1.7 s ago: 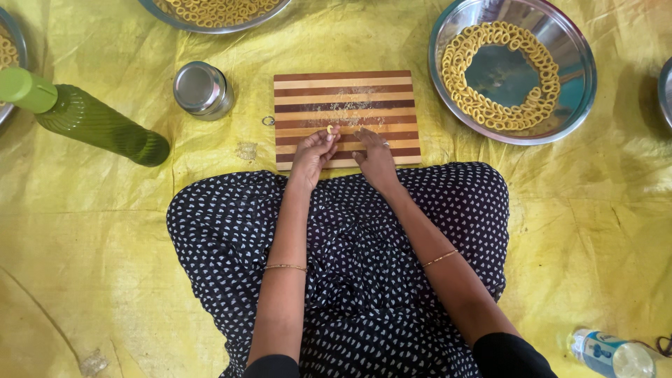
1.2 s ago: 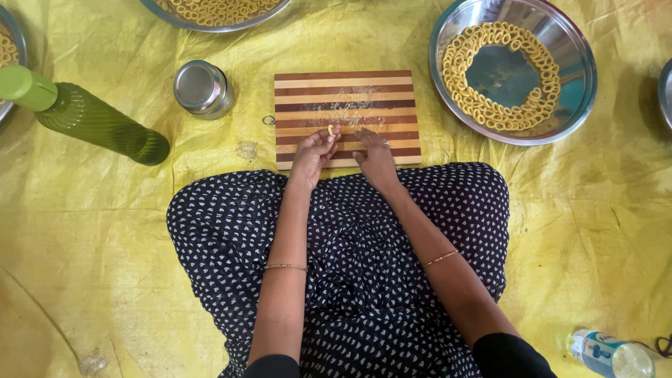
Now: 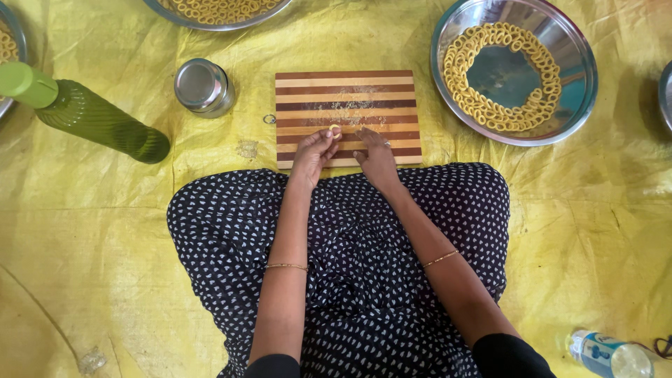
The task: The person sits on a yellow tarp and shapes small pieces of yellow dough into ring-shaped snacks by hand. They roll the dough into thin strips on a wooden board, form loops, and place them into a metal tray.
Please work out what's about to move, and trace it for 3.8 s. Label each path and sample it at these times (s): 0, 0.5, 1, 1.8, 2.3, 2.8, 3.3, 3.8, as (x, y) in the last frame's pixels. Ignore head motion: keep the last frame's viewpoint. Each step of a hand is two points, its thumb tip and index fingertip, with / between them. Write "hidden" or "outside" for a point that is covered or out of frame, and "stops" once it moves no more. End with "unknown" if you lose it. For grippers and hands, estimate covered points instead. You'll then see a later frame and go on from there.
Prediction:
small yellow dough ring: (335, 130) (336, 131) (339, 134) (346, 151) (345, 152) (348, 151) (400, 117) (550, 91)
left hand: (333, 134)/(337, 132) (337, 139)/(340, 131) (341, 146)/(345, 137) (341, 156)/(345, 156) (343, 157)/(344, 156) (340, 147)/(335, 144) (334, 171)/(316, 130) (342, 187)/(320, 142)
right hand: (355, 154)/(358, 132) (355, 155)/(358, 133) (356, 153)/(359, 133) (350, 164)/(344, 145) (349, 162)/(343, 144) (353, 158)/(347, 142) (409, 123)/(404, 113) (557, 81)/(550, 73)

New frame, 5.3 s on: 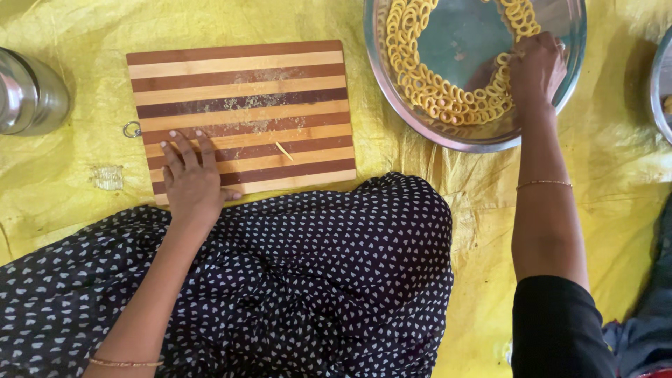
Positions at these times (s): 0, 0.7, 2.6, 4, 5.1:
left hand: (243, 196)/(199, 132) (242, 197)/(197, 133) (122, 72)/(138, 62) (142, 79)/(156, 69) (205, 119)/(168, 77)
right hand: (513, 48)/(516, 31) (526, 40)/(524, 28) outside outside (265, 159)/(257, 122)

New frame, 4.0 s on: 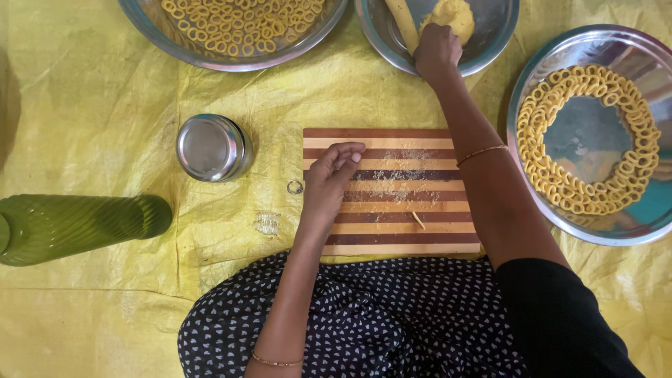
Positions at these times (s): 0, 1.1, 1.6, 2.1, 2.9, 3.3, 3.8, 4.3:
rolled yellow dough strip: hidden hidden hidden (396, 230) (400, 227) (402, 225) (425, 148) (443, 200)
left hand: (358, 156)/(363, 148) (375, 186)/(351, 150) (339, 184)/(327, 153) (342, 181)/(327, 150) (348, 180)/(329, 150) (346, 174)/(330, 143) (344, 182)/(329, 149) (348, 183)/(332, 150)
right hand: (417, 49)/(425, 39) (411, 223)/(411, 191) (443, 153)/(486, 138) (346, 250)/(379, 220) (419, 156)/(465, 141) (359, 239)/(386, 210) (439, 113)/(464, 88) (394, 164)/(426, 138)

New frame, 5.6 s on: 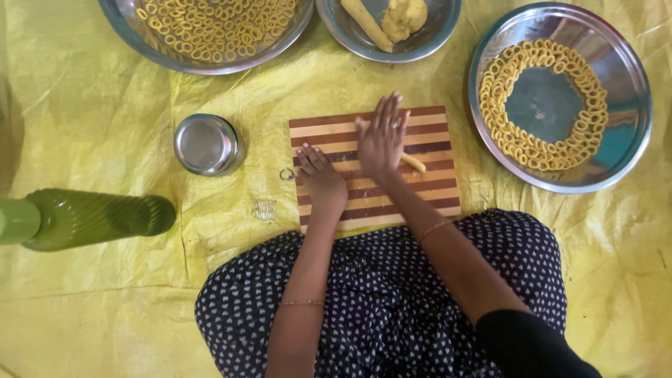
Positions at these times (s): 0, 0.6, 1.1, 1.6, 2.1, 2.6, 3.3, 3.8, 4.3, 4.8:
rolled yellow dough strip: (405, 160) (379, 178) (395, 128) (378, 161) (379, 187) (399, 128) (376, 188) (397, 152) (393, 169) (374, 201)
left hand: (331, 174)/(313, 147) (341, 192)/(312, 147) (326, 176)/(308, 147) (327, 169)/(308, 144) (331, 173)/(312, 143) (333, 174)/(311, 147) (347, 149)/(323, 115) (316, 96)/(319, 86) (319, 98)/(323, 90) (314, 109)/(316, 103)
right hand: (356, 119)/(385, 97) (374, 196)/(402, 177) (413, 83)/(444, 62) (381, 162)/(409, 140) (355, 193)/(377, 169) (394, 71)/(432, 51) (335, 204)/(359, 176) (359, 103)/(390, 85) (335, 143)/(364, 119) (310, 206)/(334, 176)

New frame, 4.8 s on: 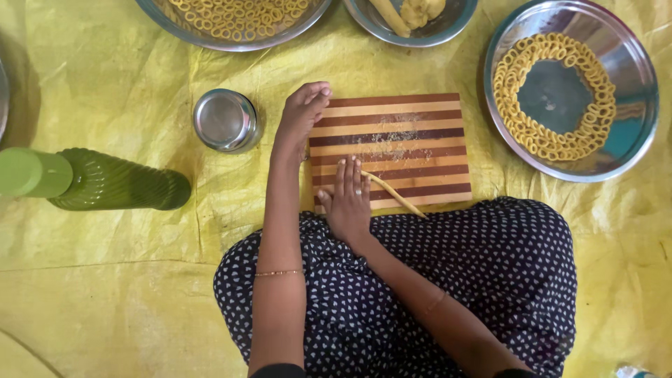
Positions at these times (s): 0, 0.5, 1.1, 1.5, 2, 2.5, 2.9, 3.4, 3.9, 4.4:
rolled yellow dough strip: (384, 186) (403, 125) (383, 174) (372, 180) (399, 166) (398, 138) (397, 132) (402, 182) (392, 134) (399, 163)
left hand: (329, 90)/(330, 84) (345, 76)/(350, 68) (339, 87)/(340, 81) (339, 92)/(340, 86) (342, 91)/(341, 87) (346, 92)/(348, 88) stops
right hand: (320, 189)/(345, 160) (363, 63)/(393, 45) (313, 163)/(336, 133) (402, 213)/(413, 199) (445, 152)/(427, 138) (341, 119)/(355, 88) (341, 111)/(356, 80) (353, 201)/(367, 168) (338, 99)/(352, 67) (338, 151)/(356, 122)

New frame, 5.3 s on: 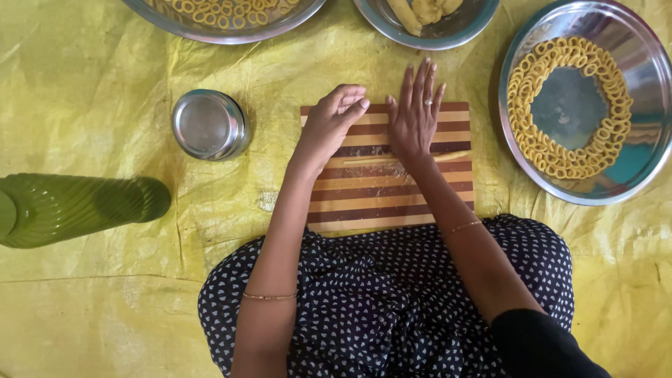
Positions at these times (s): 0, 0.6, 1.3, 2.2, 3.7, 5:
rolled yellow dough strip: (407, 161) (414, 200) (407, 140) (404, 196) (400, 175) (407, 204)
left hand: (369, 101)/(365, 91) (367, 102)/(365, 95) (372, 105)/(370, 94) (372, 105)/(369, 97) (371, 110)/(367, 103) (362, 151)/(362, 139)
right hand: (388, 89)/(412, 55) (387, 187)/(411, 149) (351, 92)/(374, 55) (335, 164)/(349, 133) (394, 118)/(421, 90) (364, 205)/(364, 203)

